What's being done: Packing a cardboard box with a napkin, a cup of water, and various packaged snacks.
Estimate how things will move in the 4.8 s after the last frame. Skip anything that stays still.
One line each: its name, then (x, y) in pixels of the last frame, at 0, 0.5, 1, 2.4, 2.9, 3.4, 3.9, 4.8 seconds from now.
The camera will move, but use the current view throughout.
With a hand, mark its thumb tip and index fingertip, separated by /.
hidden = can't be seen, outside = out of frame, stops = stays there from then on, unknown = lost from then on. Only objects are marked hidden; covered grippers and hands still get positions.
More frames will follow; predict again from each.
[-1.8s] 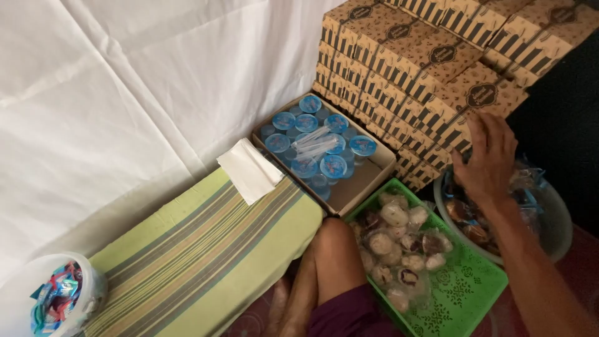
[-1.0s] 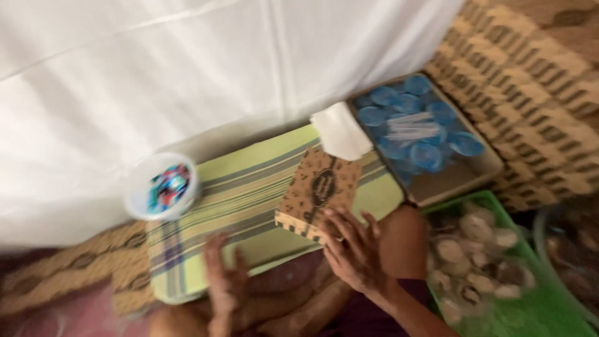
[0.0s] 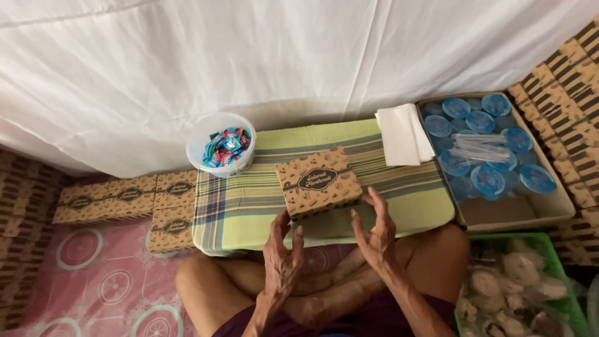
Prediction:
left hand: (300, 233)/(288, 211) (301, 233)/(284, 207) (296, 228)/(282, 204) (285, 209)/(277, 187) (279, 172)/(271, 158) (268, 130)/(275, 136) (276, 154)/(270, 135) (279, 159)/(283, 163)
right hand: (353, 217)/(372, 190) (353, 221)/(364, 203) (352, 219)/(362, 204) (342, 226)/(361, 199) (343, 224)/(350, 200) (344, 226)/(350, 201) (345, 226)/(351, 200) (361, 215)/(376, 190)

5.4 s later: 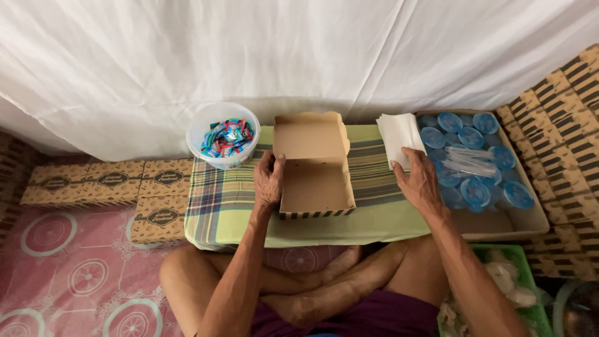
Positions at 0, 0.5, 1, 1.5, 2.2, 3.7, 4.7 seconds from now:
white paper napkin: (402, 139) (401, 141) (401, 141) (402, 138) (406, 142) (429, 150) (335, 251)
left hand: (281, 155)/(284, 163) (281, 154)/(285, 162) (281, 155)/(284, 162) (281, 156)/(285, 160) (280, 155)/(283, 159) (268, 156)/(266, 150) (300, 238)/(324, 240)
right hand: (391, 163)/(401, 150) (393, 162)/(399, 160) (401, 159)/(417, 157) (416, 152)/(421, 152) (423, 152)/(428, 150) (447, 160)/(454, 164) (365, 264)/(377, 263)

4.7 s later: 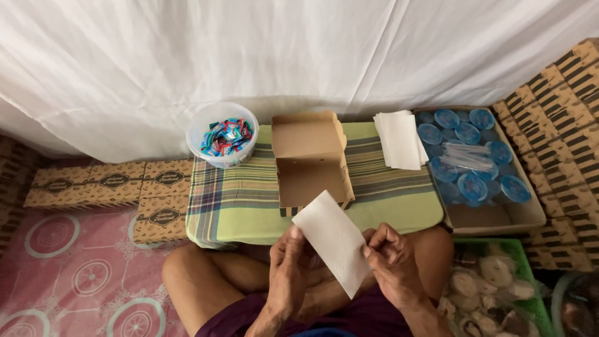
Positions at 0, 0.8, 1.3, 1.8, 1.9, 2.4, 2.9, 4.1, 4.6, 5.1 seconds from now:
white paper napkin: (333, 242) (329, 244) (348, 254) (336, 254) (338, 256) (346, 241) (324, 254) (322, 226) (317, 177) (316, 175)
left hand: (298, 230)/(322, 232) (299, 235)/(305, 245) (325, 256)/(327, 263) (325, 257)/(327, 262) (322, 255)/(324, 263) (303, 256)/(292, 237) (295, 252)/(312, 248) (296, 218)/(289, 225) (290, 169)/(285, 170) (293, 170)/(288, 172)
right hand: (363, 256)/(374, 254) (355, 256)/(367, 256) (335, 264)/(348, 235) (348, 273)/(343, 250) (351, 262)/(346, 250) (367, 250)/(367, 243) (311, 300)/(310, 280) (338, 216)/(346, 222) (333, 164)/(341, 170) (331, 163)/(341, 164)

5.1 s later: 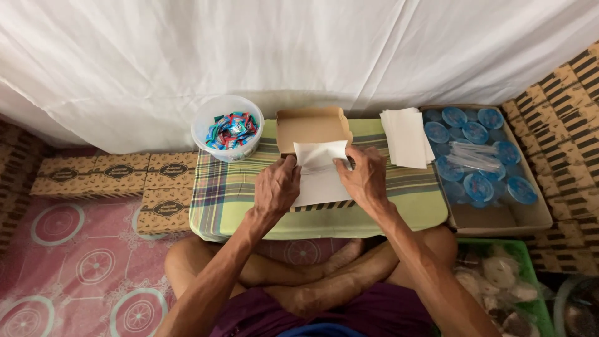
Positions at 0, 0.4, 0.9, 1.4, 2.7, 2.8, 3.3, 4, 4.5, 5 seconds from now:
patterned brown cardboard snack box: (314, 139) (314, 139) (314, 139) (314, 139) (314, 139) (314, 139) (314, 139) (314, 139) (322, 161) (316, 160)
white paper napkin: (321, 173) (320, 175) (316, 176) (322, 177) (315, 180) (315, 177) (321, 175) (328, 178) (309, 182) (308, 180)
left hand: (298, 168)/(293, 169) (300, 169)/(294, 173) (293, 168)/(289, 176) (297, 171)/(292, 179) (303, 213)/(310, 209) (303, 210)/(310, 208) (325, 190)/(311, 189) (326, 186)/(326, 185) (288, 176)/(278, 161) (285, 181)/(280, 168)
right hand: (337, 161)/(346, 163) (335, 165)/(345, 170) (335, 172)/(345, 175) (316, 218)/(319, 205) (332, 210)/(330, 204) (333, 212)/(331, 206) (331, 216)/(331, 208) (321, 217)/(323, 209) (315, 188)/(317, 185) (307, 190)/(315, 184)

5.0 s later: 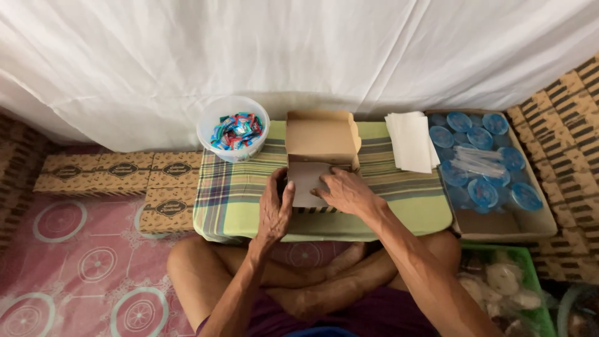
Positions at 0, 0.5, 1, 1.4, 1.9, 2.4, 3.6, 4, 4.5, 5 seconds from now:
sealed water cup with blue lid: (482, 194) (482, 194) (482, 194) (482, 194) (482, 194) (482, 194) (482, 188) (481, 187) (478, 197) (510, 224)
right hand: (312, 193)/(320, 186) (307, 198)/(317, 198) (307, 220)/(313, 207) (309, 220)/(314, 208) (312, 221)/(317, 208) (362, 212)/(362, 197) (475, 200)/(490, 180) (475, 198)/(489, 176) (467, 206)/(493, 183) (487, 226)/(534, 211)

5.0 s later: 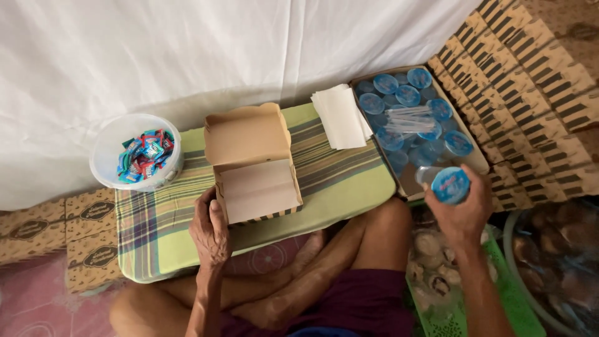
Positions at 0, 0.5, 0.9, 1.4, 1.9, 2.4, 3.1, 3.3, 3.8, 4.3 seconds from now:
sealed water cup with blue lid: (445, 183) (368, 219) (312, 243) (285, 232) (262, 191) (275, 196) (278, 194) (279, 192) stops
left hand: (213, 203)/(215, 189) (194, 225)/(197, 220) (302, 262)/(287, 256) (268, 241)/(260, 246) (257, 185)/(257, 193) (272, 193)/(271, 201) (276, 206)/(273, 210) (276, 204)/(274, 208) (275, 196)/(269, 202) (198, 203)/(199, 197)
right hand: (426, 189)/(463, 166) (348, 229)/(388, 198) (304, 256)/(320, 222) (286, 268)/(313, 220) (302, 199)/(302, 191) (297, 199)/(296, 196) (295, 199)/(297, 195) (296, 198)/(297, 192) (299, 195)/(297, 191) (360, 191)/(359, 181)

